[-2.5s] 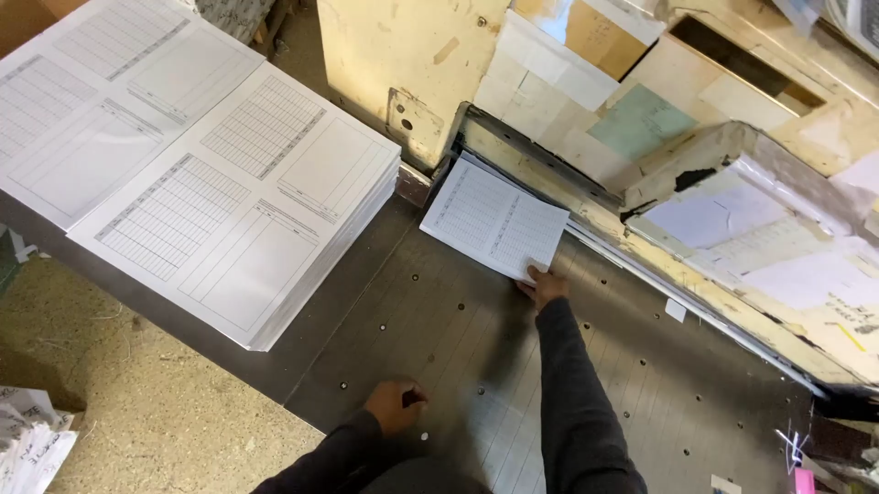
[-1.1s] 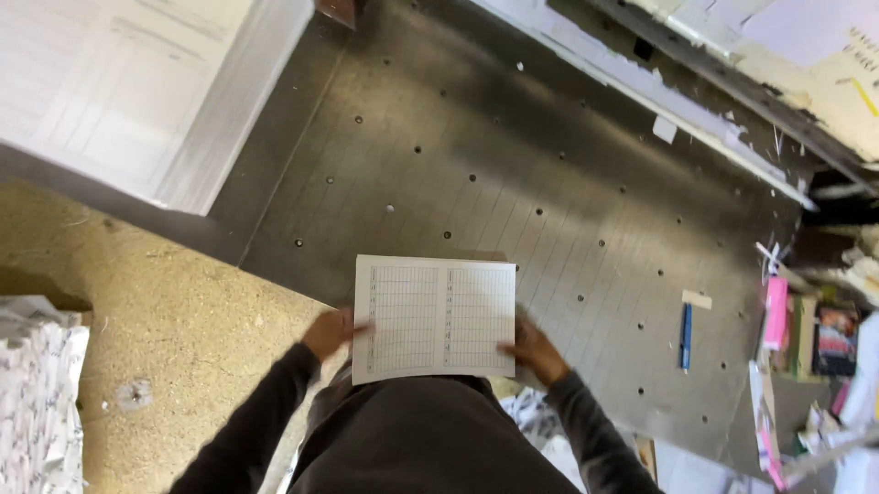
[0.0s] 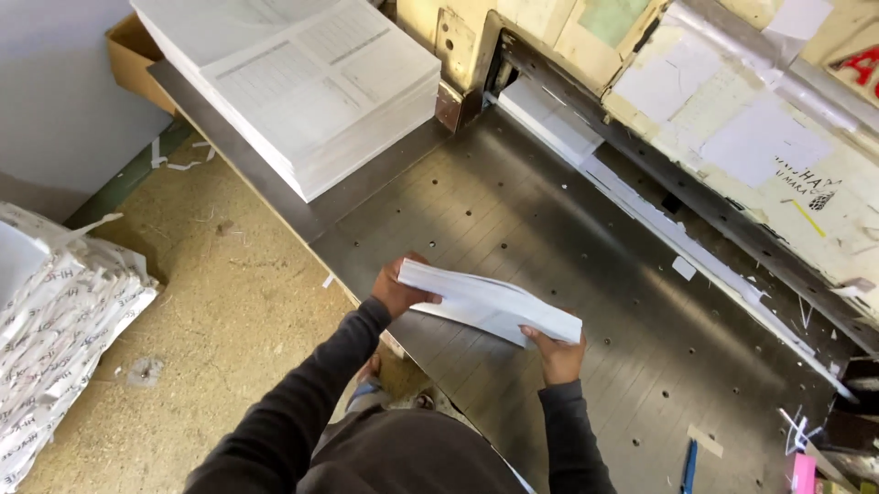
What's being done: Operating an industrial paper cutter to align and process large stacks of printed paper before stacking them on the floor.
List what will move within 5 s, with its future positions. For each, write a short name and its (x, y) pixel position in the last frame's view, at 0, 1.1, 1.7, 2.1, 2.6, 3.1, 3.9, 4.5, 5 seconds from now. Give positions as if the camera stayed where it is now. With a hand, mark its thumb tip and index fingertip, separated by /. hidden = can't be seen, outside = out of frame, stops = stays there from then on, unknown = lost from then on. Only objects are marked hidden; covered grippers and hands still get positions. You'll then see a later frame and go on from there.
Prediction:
small stack of cut printed forms: (489, 303) (68, 402) outside outside outside outside outside stops
left hand: (441, 295)/(428, 272) (49, 427)/(56, 443) outside outside outside outside outside outside (181, 325)/(188, 319)
right hand: (521, 328)/(550, 309) (139, 353)/(165, 341) outside outside outside outside outside (229, 461)/(235, 458) (239, 387)/(249, 385)

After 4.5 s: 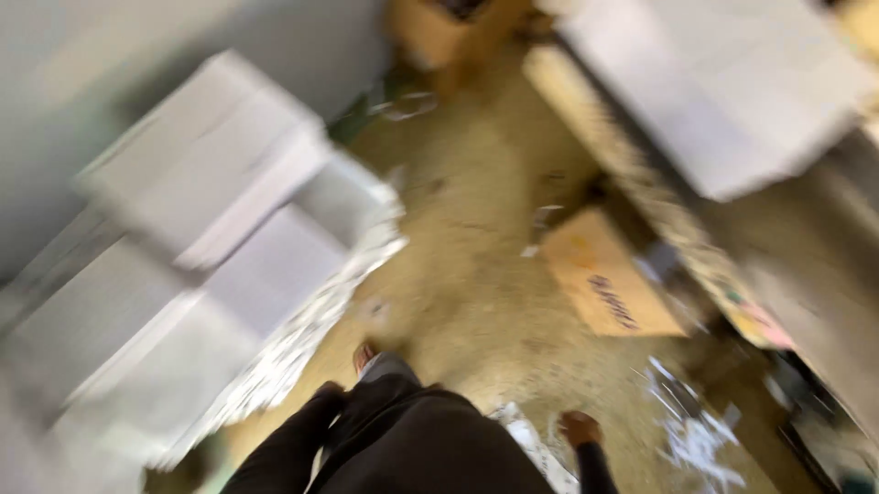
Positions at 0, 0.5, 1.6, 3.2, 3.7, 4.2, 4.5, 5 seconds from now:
small stack of cut printed forms: hidden hidden (865, 149) (844, 322) (806, 393) (686, 363) (560, 340) (383, 313)
left hand: (330, 408)/(309, 404) (513, 286)/(503, 280) (774, 237)/(770, 203) (730, 314)/(718, 328) (767, 364)/(733, 346) (642, 374)/(624, 358) (508, 347)/(497, 341) (351, 344)/(343, 348)
right hand: (556, 413)/(555, 411) (619, 357)/(612, 355) outside outside (843, 457)/(828, 454) (745, 380)/(738, 376) (613, 325)/(607, 319) (404, 277)/(412, 262)

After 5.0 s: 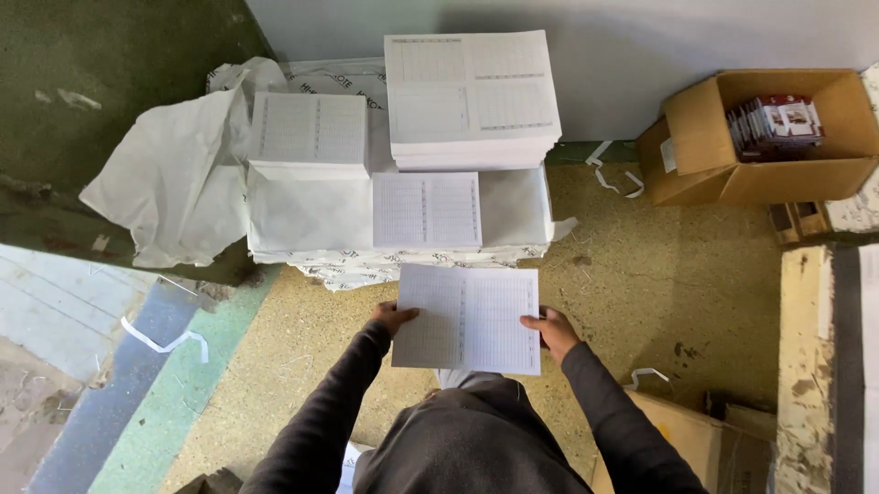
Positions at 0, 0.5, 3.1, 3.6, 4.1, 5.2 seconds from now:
small stack of cut printed forms: (467, 318) (427, 220) hidden hidden hidden hidden
left hand: (423, 315)/(413, 310) (391, 222)/(374, 222) unknown
right hand: (514, 313)/(527, 307) (467, 210)/(477, 211) outside outside outside outside

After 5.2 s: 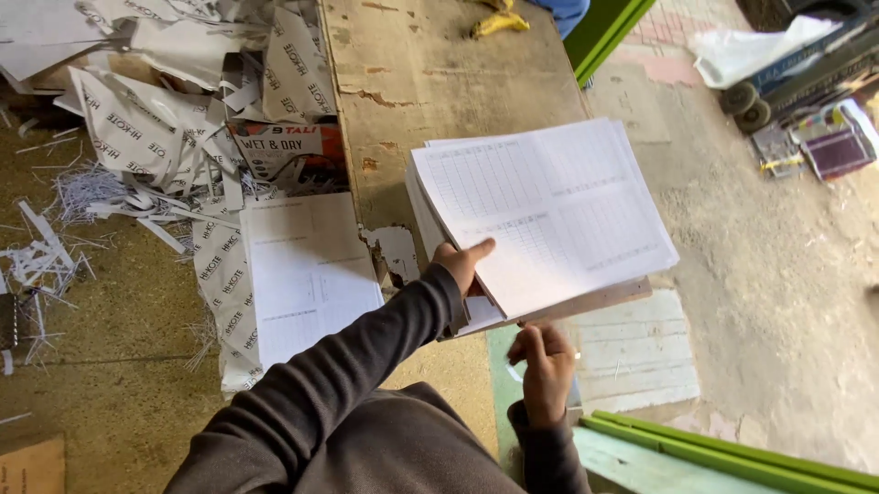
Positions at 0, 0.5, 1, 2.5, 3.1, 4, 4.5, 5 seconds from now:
batch of large printed sheets: (543, 215) (472, 255) (150, 339) outside outside outside outside outside
left hand: (491, 238)/(453, 250) (373, 305)/(385, 273) outside/(21, 434) outside outside outside outside outside
right hand: (526, 329)/(518, 345) (594, 323)/(616, 293) (315, 260)/(293, 223) outside outside outside outside outside

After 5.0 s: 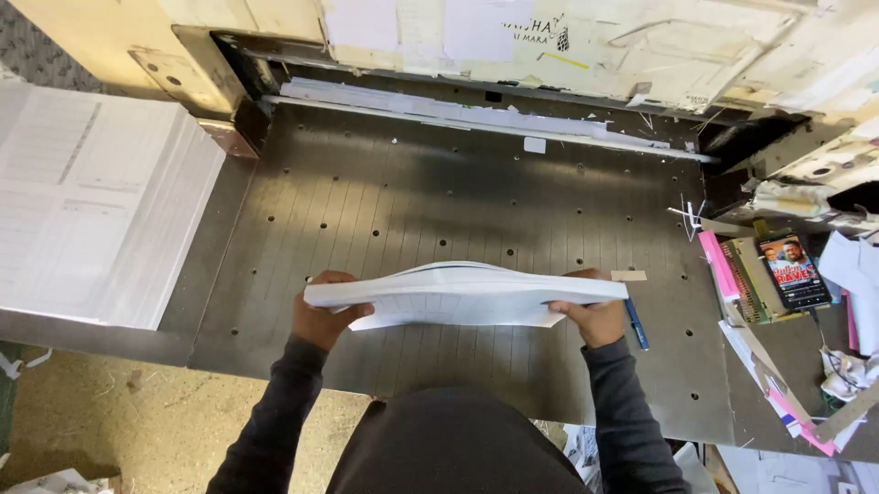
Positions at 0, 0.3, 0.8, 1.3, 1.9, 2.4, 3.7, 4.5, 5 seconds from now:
batch of large printed sheets: (463, 295) (470, 289) (453, 252) (440, 308) (472, 262) (489, 279) (505, 255) (446, 303) (436, 309)
left hand: (372, 309)/(354, 288) (387, 291)/(384, 262) (394, 312)/(379, 307) (406, 276)/(386, 269) (400, 294)/(364, 273) (443, 274)/(402, 250) (443, 263)/(422, 255) (360, 316)/(357, 326) (375, 255)/(350, 246)
right hand: (548, 303)/(567, 285) (529, 306)/(549, 281) (484, 284)/(518, 273) (471, 257)/(487, 255) (531, 282)/(574, 242) (542, 264)/(580, 245) (539, 284)/(567, 256) (472, 345)/(476, 336) (515, 260)/(502, 253)

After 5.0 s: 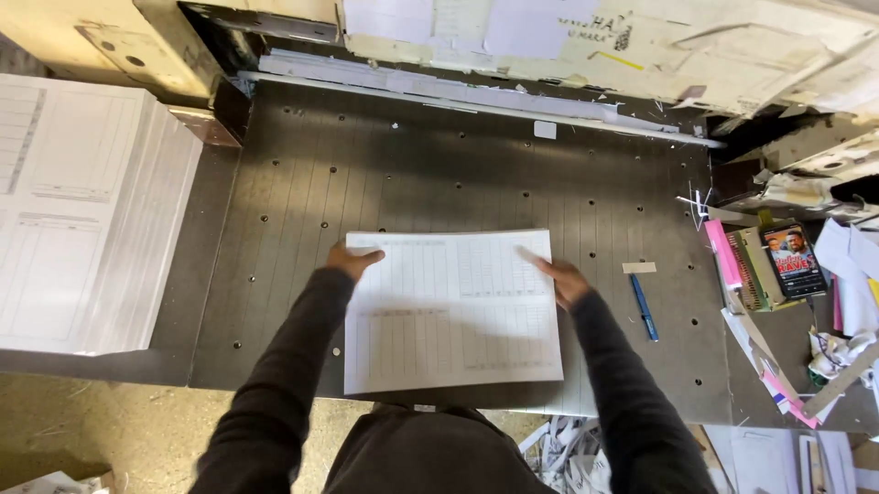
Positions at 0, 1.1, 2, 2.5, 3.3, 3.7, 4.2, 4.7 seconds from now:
batch of large printed sheets: (452, 310) (496, 289) (465, 293) (468, 294) (460, 288) (454, 287) (471, 294) (478, 310)
left hand: (384, 255)/(353, 243) (414, 291)/(384, 261) (396, 269)/(364, 262) (402, 273)/(378, 249) (380, 275)/(371, 246) (380, 273)/(370, 244) (389, 274)/(378, 247) (412, 273)/(402, 244)
right hand: (537, 261)/(519, 251) (580, 297)/(604, 276) (527, 279)/(540, 275) (522, 277)/(541, 272) (540, 250)/(576, 226) (474, 305)/(502, 272) (568, 329)/(585, 327) (544, 375)/(555, 373)

